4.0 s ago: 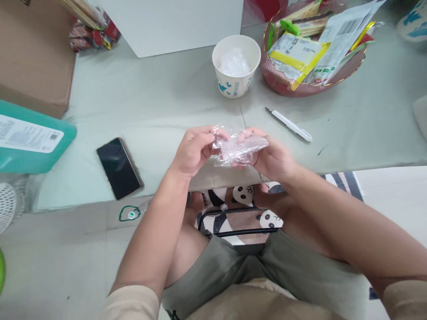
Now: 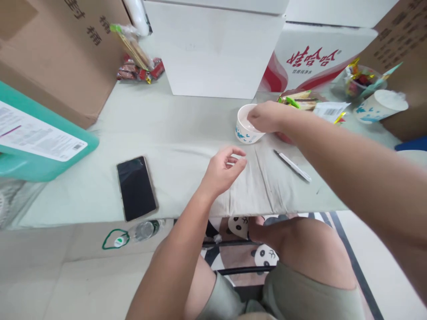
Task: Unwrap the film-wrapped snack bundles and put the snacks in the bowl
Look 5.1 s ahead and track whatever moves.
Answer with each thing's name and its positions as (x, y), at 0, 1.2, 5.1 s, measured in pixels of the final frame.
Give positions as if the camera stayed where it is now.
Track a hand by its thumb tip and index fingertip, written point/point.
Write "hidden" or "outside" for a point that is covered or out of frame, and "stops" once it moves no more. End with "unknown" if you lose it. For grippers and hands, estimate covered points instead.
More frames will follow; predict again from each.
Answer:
clear plastic film: (136, 49) hidden (160, 83)
bundle of green-edged snack packets: (136, 51) hidden (163, 93)
left hand: (246, 159)/(244, 158) (271, 198)/(262, 203) (146, 78)/(145, 82)
right hand: (246, 107)/(251, 117) (320, 230)/(325, 244) (156, 123)/(145, 100)

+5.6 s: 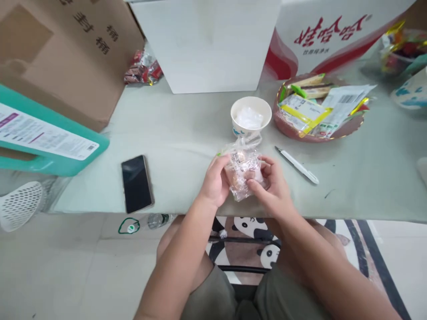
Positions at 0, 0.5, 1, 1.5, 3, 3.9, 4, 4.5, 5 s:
clear plastic film: (242, 167) (236, 166) (242, 166) (245, 163) (246, 162) (226, 149) (224, 148) (248, 164) (247, 161)
bundle of green-edged snack packets: (241, 172) (236, 167) (241, 166) (243, 162) (244, 162) (225, 150) (223, 149) (246, 164) (245, 162)
white utility knife: (298, 165) (298, 165) (298, 165) (295, 161) (258, 182) (249, 185) (253, 182) (295, 162) (299, 167)
left hand: (232, 149)/(236, 150) (225, 145)/(227, 146) (234, 165)/(240, 166) (245, 178)/(248, 168) (247, 176)/(241, 169) (224, 155)/(214, 154) (220, 154)/(210, 153) (237, 170)/(239, 166) (241, 168)/(238, 154)
right hand: (245, 180)/(253, 158) (249, 188)/(247, 172) (251, 178)/(252, 168) (289, 168)/(292, 159) (252, 188)/(252, 198) (247, 195)/(248, 206) (253, 192)/(251, 199) (296, 168)/(297, 157) (263, 187)/(256, 189)

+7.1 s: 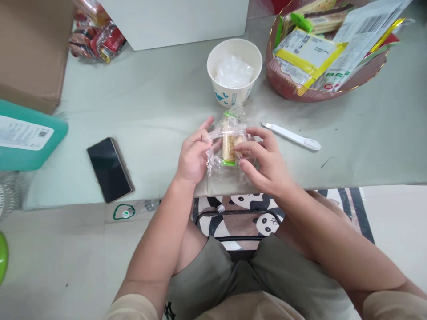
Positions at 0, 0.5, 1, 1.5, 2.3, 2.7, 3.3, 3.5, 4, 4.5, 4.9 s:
clear plastic film: (227, 145) (224, 139) (190, 127) (201, 120) (229, 134) (229, 135) (224, 134) (208, 136) (201, 174) (250, 156) (241, 150)
bundle of green-edged snack packets: (232, 142) (250, 146) (259, 146) (301, 132) (344, 9) outside (342, 44) (356, 34) stops
left hand: (215, 144)/(209, 149) (208, 118)/(213, 135) (169, 91)/(184, 107) (153, 106)/(157, 120) (198, 125)/(195, 125) (196, 127)/(194, 125) (191, 123)/(191, 124) (184, 122)/(190, 124) (206, 133)/(206, 145) (225, 135)/(224, 130) (186, 106)/(188, 114)
right hand: (239, 162)/(233, 153) (266, 140)/(259, 131) (263, 134)/(252, 134) (293, 128)/(293, 120) (342, 6)/outside outside (368, 26)/(374, 28) (321, 53)/(322, 41) (246, 165)/(248, 125) (283, 128)/(279, 151) (304, 119)/(291, 138)

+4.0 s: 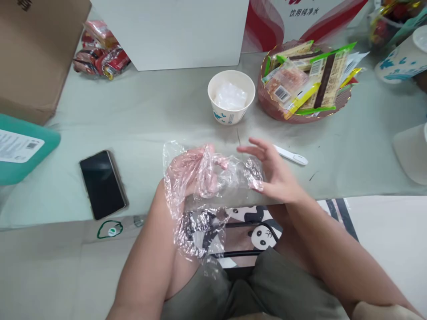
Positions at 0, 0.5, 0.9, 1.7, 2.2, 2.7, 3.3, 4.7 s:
clear plastic film: (204, 188) (249, 170) (240, 165) (233, 157) (237, 161) (243, 166) (235, 161) (238, 157)
left hand: (209, 150)/(208, 160) (227, 152)/(224, 146) (190, 124)/(191, 131) (209, 143)/(208, 142) (200, 138)/(190, 139) (201, 147)/(200, 150) (210, 156)/(195, 133) (185, 135)/(186, 146)
right hand: (246, 179)/(247, 143) (277, 145)/(274, 165) (294, 138)/(284, 154) (297, 141)/(284, 145) (268, 157)/(275, 147) (301, 147)/(299, 150) (270, 158)/(280, 135) (285, 154)/(285, 156)

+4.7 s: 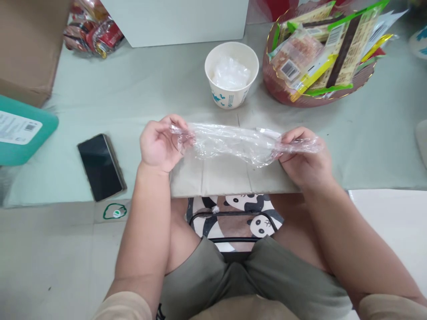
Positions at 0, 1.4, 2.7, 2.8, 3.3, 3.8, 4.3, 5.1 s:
clear plastic film: (234, 143) (229, 174) (243, 149) (240, 148) (242, 156) (241, 142) (225, 60) (236, 76)
left hand: (176, 117)/(178, 129) (217, 138)/(225, 139) (251, 151)/(246, 143) (249, 153)/(244, 144) (238, 137)/(239, 152) (239, 151)/(239, 137) (230, 66)/(223, 48) (222, 85)/(224, 81)
right hand: (284, 140)/(285, 143) (221, 185)/(223, 187) (243, 152)/(243, 146) (242, 154)/(243, 143) (255, 140)/(253, 153) (240, 152)/(250, 133) (243, 151)/(243, 144) (234, 155)/(233, 154)

